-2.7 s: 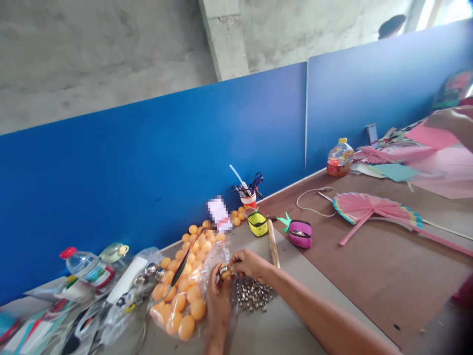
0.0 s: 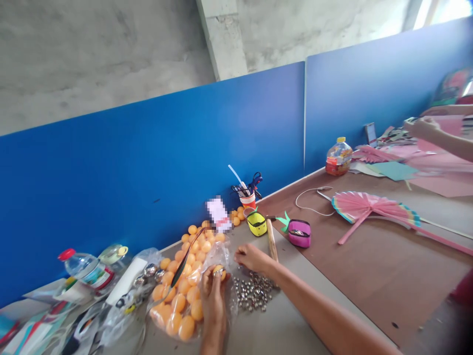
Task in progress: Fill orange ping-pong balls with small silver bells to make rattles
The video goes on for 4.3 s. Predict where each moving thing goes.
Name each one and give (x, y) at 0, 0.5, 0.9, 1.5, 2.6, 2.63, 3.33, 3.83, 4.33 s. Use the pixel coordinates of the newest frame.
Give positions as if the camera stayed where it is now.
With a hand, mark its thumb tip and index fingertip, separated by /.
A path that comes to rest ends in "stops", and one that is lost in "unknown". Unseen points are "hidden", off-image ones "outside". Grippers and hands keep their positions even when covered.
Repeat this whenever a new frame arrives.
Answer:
small silver bell: hidden hidden hidden (229, 257) (227, 264) (227, 264) (228, 267) hidden hidden
left hand: (217, 270)/(216, 267) (216, 270)/(215, 267) (216, 271)/(215, 267) (221, 271)/(216, 264) (227, 272)/(220, 264) (227, 272)/(221, 264) (227, 274)/(221, 266) (226, 272)/(220, 266) (223, 272)/(217, 265)
right hand: (236, 259)/(238, 264) (242, 266)/(238, 267) (241, 268)/(238, 268) (228, 258)/(232, 259) (227, 269)/(228, 268) (227, 270)/(228, 268) (230, 271)/(230, 266) (229, 266)/(230, 265) (246, 270)/(242, 269)

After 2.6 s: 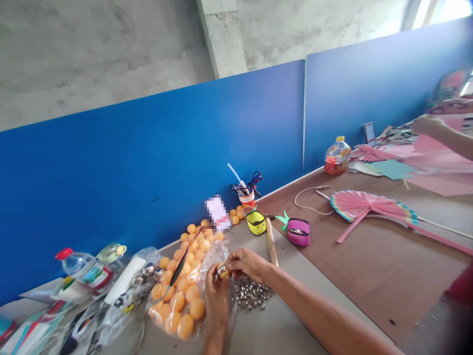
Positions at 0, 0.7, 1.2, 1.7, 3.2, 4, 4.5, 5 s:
right hand: (226, 268)/(227, 267) (229, 270)/(229, 265) (228, 265)/(229, 264) (245, 269)/(241, 268) (229, 267)/(228, 263) (231, 269)/(230, 267) (229, 271)/(231, 266) (246, 262)/(239, 265)

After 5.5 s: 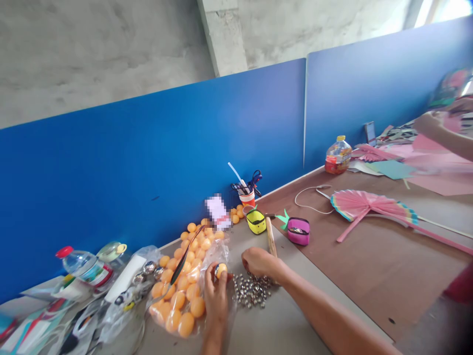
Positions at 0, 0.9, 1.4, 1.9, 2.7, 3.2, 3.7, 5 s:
small silver bell: hidden (232, 256) (231, 253) (230, 253) (227, 263) (226, 265) (228, 265) hidden
right hand: (252, 269)/(246, 270) (237, 259)/(232, 258) (230, 256)/(233, 254) (229, 253)/(232, 253) (231, 265)/(228, 263) (232, 268)/(227, 266) (230, 269)/(229, 267) (222, 273)/(222, 270)

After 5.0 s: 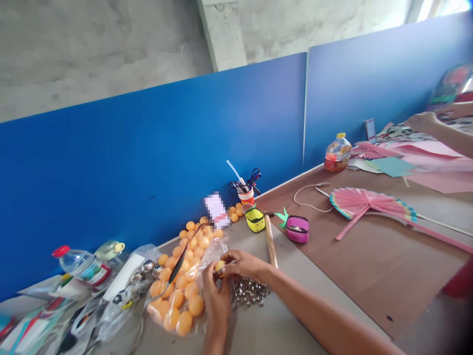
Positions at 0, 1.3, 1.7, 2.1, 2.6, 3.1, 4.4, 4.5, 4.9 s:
small silver bell: hidden hidden (235, 259) (229, 256) (225, 261) (225, 264) hidden hidden hidden
right hand: (221, 272)/(221, 268) (247, 265)/(240, 268) (240, 260)/(235, 261) (228, 259)/(229, 256) (228, 266)/(226, 264) (228, 268)/(226, 269) (230, 264)/(229, 264) (234, 261)/(233, 263) (249, 267)/(243, 266)

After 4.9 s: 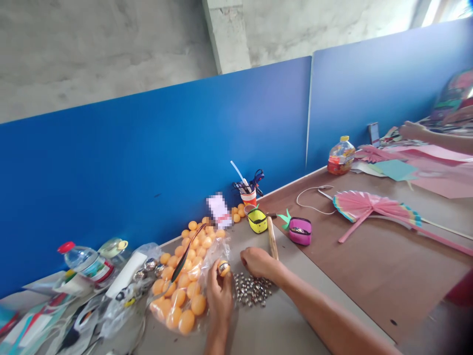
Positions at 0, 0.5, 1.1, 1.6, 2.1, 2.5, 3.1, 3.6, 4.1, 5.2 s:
small silver bell: hidden hidden hidden hidden hidden hidden hidden hidden (239, 258) (229, 262)
right hand: (251, 267)/(244, 267) (249, 265)/(243, 264) (237, 271)/(235, 273) (231, 261)/(229, 260) (229, 267)/(228, 265) (229, 267)/(229, 267) (230, 268)/(231, 265) (252, 270)/(244, 266) (245, 261)/(237, 263) (231, 265)/(229, 264)

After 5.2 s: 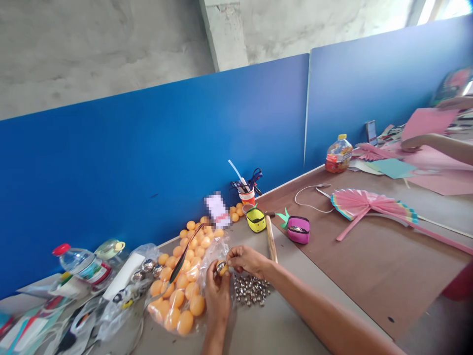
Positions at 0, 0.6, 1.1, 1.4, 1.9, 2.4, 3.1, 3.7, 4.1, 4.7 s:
small silver bell: hidden hidden hidden hidden (240, 255) (227, 259) (227, 264) (227, 265) (227, 266) hidden
right hand: (229, 265)/(228, 263) (229, 268)/(229, 266) (228, 266)/(230, 263) (247, 260)/(242, 261) (245, 260)/(240, 262) (229, 260)/(228, 259) (229, 268)/(229, 267) stops

